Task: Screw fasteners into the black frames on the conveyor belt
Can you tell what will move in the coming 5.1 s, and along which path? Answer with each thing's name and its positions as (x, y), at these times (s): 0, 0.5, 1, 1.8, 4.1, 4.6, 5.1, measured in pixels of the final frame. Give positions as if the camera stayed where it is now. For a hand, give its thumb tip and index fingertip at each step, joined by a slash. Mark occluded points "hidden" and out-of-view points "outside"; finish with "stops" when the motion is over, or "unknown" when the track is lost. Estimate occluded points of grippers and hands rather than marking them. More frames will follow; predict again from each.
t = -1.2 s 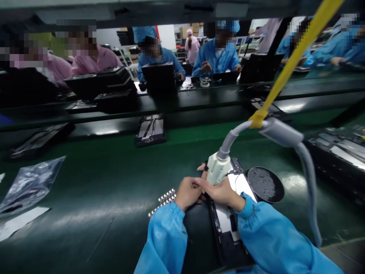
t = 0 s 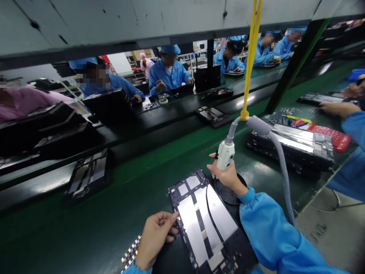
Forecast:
white corded electric screwdriver: (225, 155) (210, 166) (175, 190) (172, 184) hidden (205, 175) (227, 160)
black frame with silver panels: (213, 115) (213, 115) (213, 115) (213, 115) (196, 119) (185, 165) hidden
left hand: (180, 211)/(176, 222) (180, 214)/(176, 220) (174, 221)/(177, 225) (188, 231)/(178, 234) (183, 143)/(186, 130) (158, 201)/(163, 176) unknown
right hand: (207, 165)/(210, 161) (182, 181)/(187, 164) (147, 215)/(154, 191) (150, 206)/(153, 189) unknown

